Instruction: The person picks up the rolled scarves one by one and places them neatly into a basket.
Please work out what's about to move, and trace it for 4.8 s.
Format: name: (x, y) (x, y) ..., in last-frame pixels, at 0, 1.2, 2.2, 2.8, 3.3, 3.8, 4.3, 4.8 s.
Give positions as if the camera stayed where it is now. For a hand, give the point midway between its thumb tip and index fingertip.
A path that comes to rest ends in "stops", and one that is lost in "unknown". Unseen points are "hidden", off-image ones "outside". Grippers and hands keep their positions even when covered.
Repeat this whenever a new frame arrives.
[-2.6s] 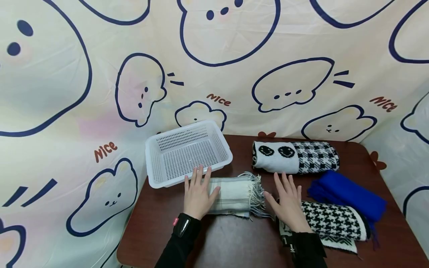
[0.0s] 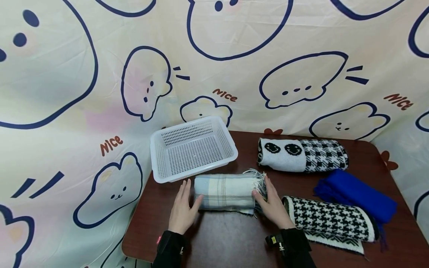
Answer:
left hand: (202, 188) (205, 186) (206, 185) (207, 186) (208, 186) stops

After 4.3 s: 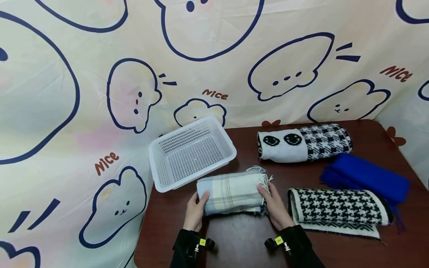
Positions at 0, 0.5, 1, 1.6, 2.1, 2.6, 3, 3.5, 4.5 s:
pale blue and cream plaid fringed scarf: (232, 193) (233, 191) (234, 189) (230, 183) (223, 177) (216, 171) (209, 166) (201, 160) (189, 152)
left hand: (212, 190) (212, 188) (212, 185) (208, 181) (202, 176) (194, 170) (188, 167) (180, 161) (168, 155)
right hand: (271, 182) (274, 181) (276, 178) (271, 171) (263, 164) (256, 157) (249, 151) (240, 144) (223, 133)

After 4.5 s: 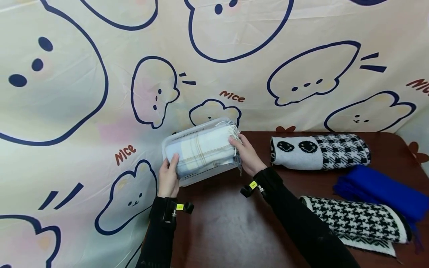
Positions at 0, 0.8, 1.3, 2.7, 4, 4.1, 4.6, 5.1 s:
pale blue and cream plaid fringed scarf: (204, 150) (199, 146) (197, 143) (197, 144) (199, 145) stops
right hand: (239, 135) (231, 128) (227, 127) (223, 130) (227, 132) stops

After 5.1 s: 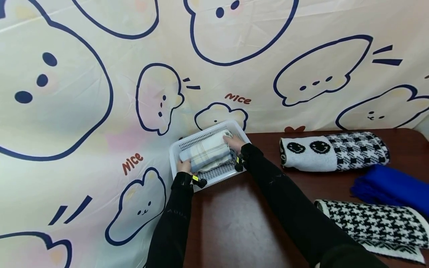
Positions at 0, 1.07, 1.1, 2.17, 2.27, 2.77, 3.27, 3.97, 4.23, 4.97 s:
left hand: (192, 158) (195, 157) (195, 156) (215, 143) (218, 143) (239, 141) (266, 141) (284, 142) (288, 143) (291, 147)
right hand: (235, 135) (234, 137) (234, 137) (255, 130) (260, 130) (284, 130) (316, 129) (342, 129) (350, 130) (369, 129)

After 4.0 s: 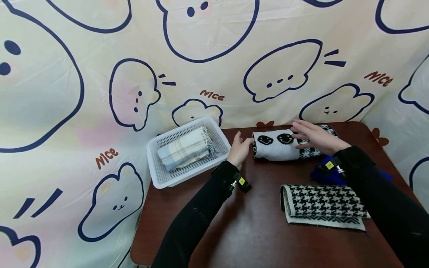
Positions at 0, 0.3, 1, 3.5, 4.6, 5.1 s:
left hand: (253, 134) (256, 135) (260, 139) (261, 144) (266, 145) (266, 146)
right hand: (300, 121) (307, 121) (322, 121) unknown

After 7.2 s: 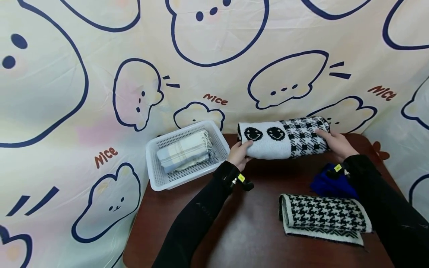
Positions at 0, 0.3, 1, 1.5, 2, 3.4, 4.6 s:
houndstooth scarf with smiley faces: (285, 138) (279, 136) (263, 137) (250, 138) (240, 139) (213, 148) (195, 157)
left hand: (258, 139) (252, 138) (236, 140) (224, 142) (214, 145) (186, 155) (168, 164)
right hand: (331, 130) (323, 127) (303, 126) (289, 125) (278, 126) (250, 130) (232, 140)

